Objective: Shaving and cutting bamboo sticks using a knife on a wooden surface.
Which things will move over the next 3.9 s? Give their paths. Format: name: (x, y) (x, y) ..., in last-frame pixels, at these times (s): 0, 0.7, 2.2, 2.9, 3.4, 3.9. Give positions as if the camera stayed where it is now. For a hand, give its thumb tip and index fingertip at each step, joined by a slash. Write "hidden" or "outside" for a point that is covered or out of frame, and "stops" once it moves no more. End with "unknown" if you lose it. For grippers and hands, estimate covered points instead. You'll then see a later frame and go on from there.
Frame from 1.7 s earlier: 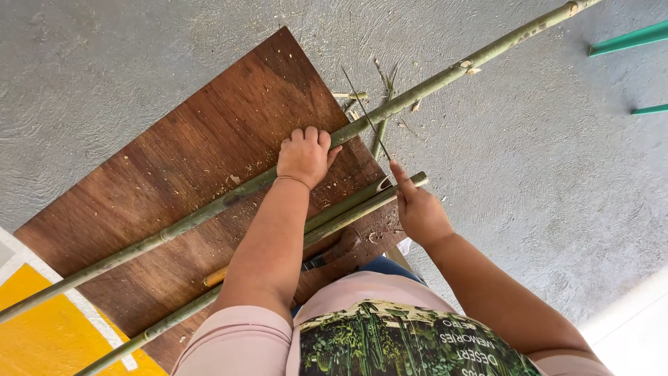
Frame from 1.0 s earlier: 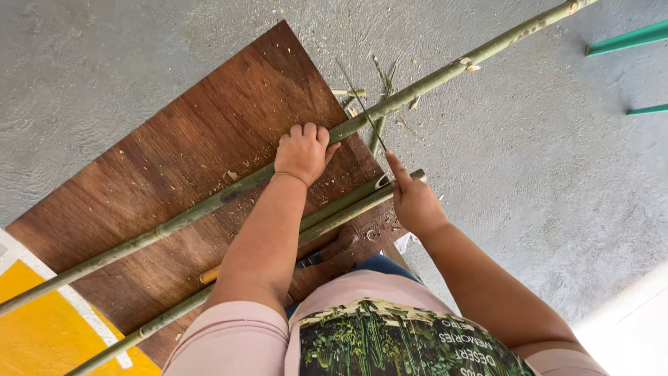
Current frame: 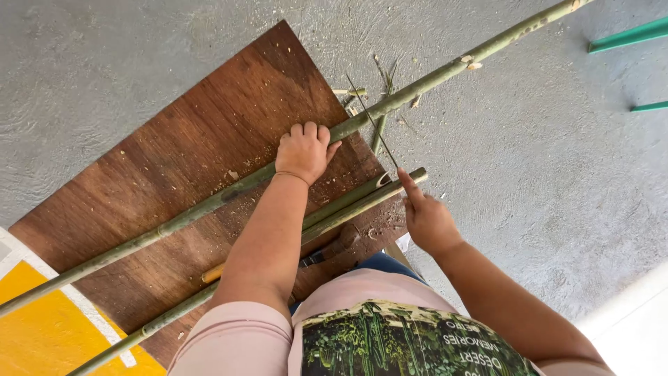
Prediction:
thin-bladed hand saw: (382, 141) (380, 140) (368, 111) (384, 148) (374, 131) (361, 106)
right hand: (404, 201)/(401, 168) (401, 196)/(398, 163) (391, 176)/(387, 141) (404, 207)/(401, 173) (394, 191)/(391, 157) (384, 171)/(380, 136)

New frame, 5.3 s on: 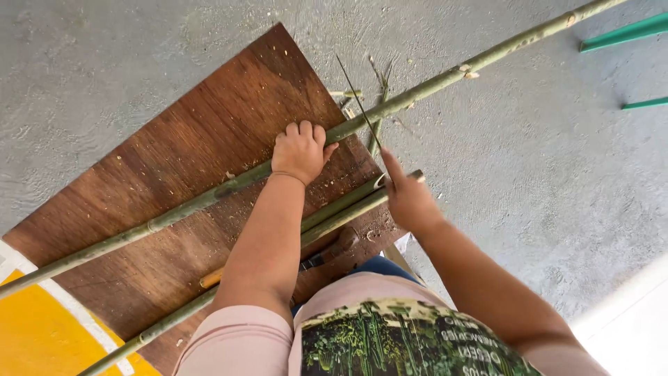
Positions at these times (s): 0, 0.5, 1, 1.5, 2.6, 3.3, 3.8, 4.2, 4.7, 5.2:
thin-bladed hand saw: (368, 122) (361, 109) (369, 125) (385, 156) (382, 158) (390, 167) (377, 144) (367, 116) (385, 156) (436, 129)
right hand: (390, 184)/(386, 149) (384, 172)/(379, 136) (393, 186)/(387, 151) (410, 218)/(404, 183) (402, 217)/(398, 181) (410, 225)/(407, 188) (398, 201)/(393, 166) (390, 178)/(384, 143) (408, 214)/(402, 177) (437, 198)/(448, 151)

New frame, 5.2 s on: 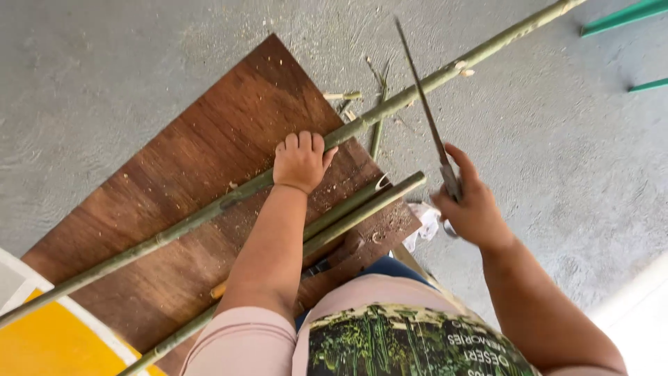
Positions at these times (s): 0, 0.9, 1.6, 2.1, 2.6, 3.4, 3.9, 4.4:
thin-bladed hand saw: (431, 123) (393, 149) (377, 167) (365, 141) (364, 137) (369, 146) (357, 134) (385, 162)
long green bamboo pole: (339, 135) (346, 129) (328, 144) (332, 144) (334, 148) (333, 147) (329, 148) (326, 136)
left hand: (333, 146)/(313, 137) (341, 147)/(321, 143) (324, 162)/(307, 157) (327, 161)/(310, 154) (329, 162)/(309, 153) (328, 162)/(308, 156) (327, 160)/(305, 157) (323, 156)/(302, 154)
right hand: (436, 193)/(445, 145) (424, 211)/(418, 181) (412, 222)/(402, 193) (394, 193)/(383, 165) (390, 187)/(380, 159) (392, 197)/(384, 170) (381, 188)/(376, 165) (412, 221)/(405, 194)

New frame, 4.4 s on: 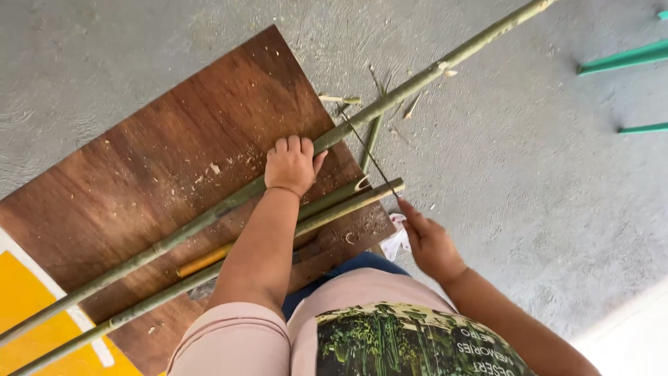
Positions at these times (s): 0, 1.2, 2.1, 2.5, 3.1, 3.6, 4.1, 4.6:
thin-bladed hand saw: (380, 171) (350, 111) (350, 111) (350, 111) (350, 111) (350, 111) (329, 107) (325, 121)
long green bamboo pole: (328, 139) (324, 149) (324, 151) (323, 147) (294, 170) (372, 271) (174, 359) (227, 277)
shorter green bamboo pole with blunt end: (188, 284) (188, 284) (293, 246) (214, 269) stops
left hand: (323, 158)/(302, 154) (322, 160)/(299, 157) (320, 162)/(298, 158) (319, 160)/(297, 155) (288, 177)/(267, 168) (245, 308)/(234, 303) (239, 359)/(231, 355) unknown
right hand: (404, 229)/(400, 202) (515, 186)/(531, 173) (351, 225)/(377, 184) (382, 196)/(391, 178) (343, 192)/(347, 184) (318, 175)/(323, 159) (321, 155)/(331, 145) (318, 160)/(327, 154)

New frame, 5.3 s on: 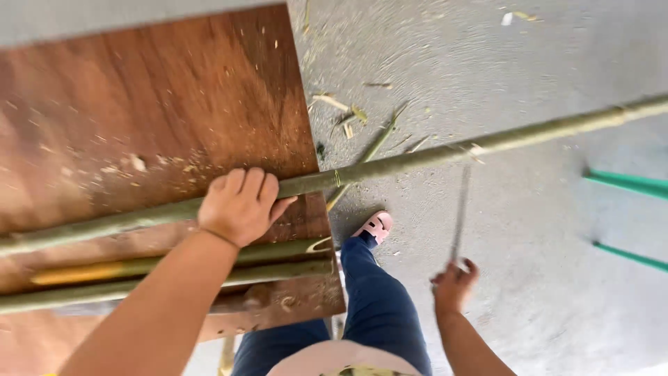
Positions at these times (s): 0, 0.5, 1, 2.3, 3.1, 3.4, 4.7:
thin-bladed hand saw: (459, 225) outside outside hidden hidden outside hidden
long green bamboo pole: (305, 185) (335, 181) (347, 186) (353, 189) (357, 187) (351, 198) (357, 187)
left hand: (292, 196)/(271, 179) (324, 197)/(300, 180) (336, 201)/(315, 184) (349, 202)/(330, 179) (350, 202)/(331, 180) (348, 203)/(329, 182) (349, 198)/(330, 177)
right hand: (449, 263)/(461, 261) (411, 302)/(420, 279) (389, 312)/(396, 282) (370, 351)/(384, 318) (368, 292)/(383, 257) (373, 367)/(387, 331) (368, 295)/(381, 257)

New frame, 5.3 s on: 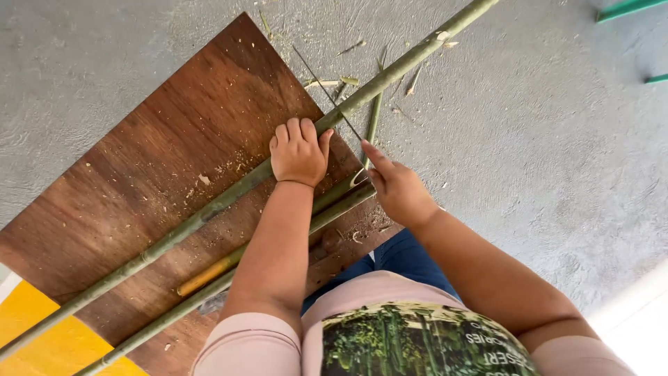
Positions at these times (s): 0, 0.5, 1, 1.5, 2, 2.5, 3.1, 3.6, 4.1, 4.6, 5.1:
thin-bladed hand saw: (344, 117) (344, 118) (340, 109) (345, 118) (353, 118) (341, 115) (368, 169) (354, 151) (338, 131) (347, 134) (347, 132)
left hand: (328, 129)/(305, 122) (330, 131)/(307, 125) (329, 131)/(307, 125) (330, 130)/(309, 123) (337, 133)/(316, 125) (333, 136)/(314, 132) (327, 141)/(306, 135) (322, 141)/(302, 132) (320, 136)/(300, 131) (319, 132)/(299, 128) (325, 130)/(301, 127)
right hand: (372, 180)/(366, 150) (372, 178)/(369, 153) (366, 167)/(364, 144) (371, 171)/(369, 149) (372, 166)/(378, 154) (371, 155)/(377, 141) (398, 219)/(397, 192) (383, 204)/(375, 174) (368, 188)/(361, 159) (376, 184)/(369, 157) (374, 183)/(366, 153)

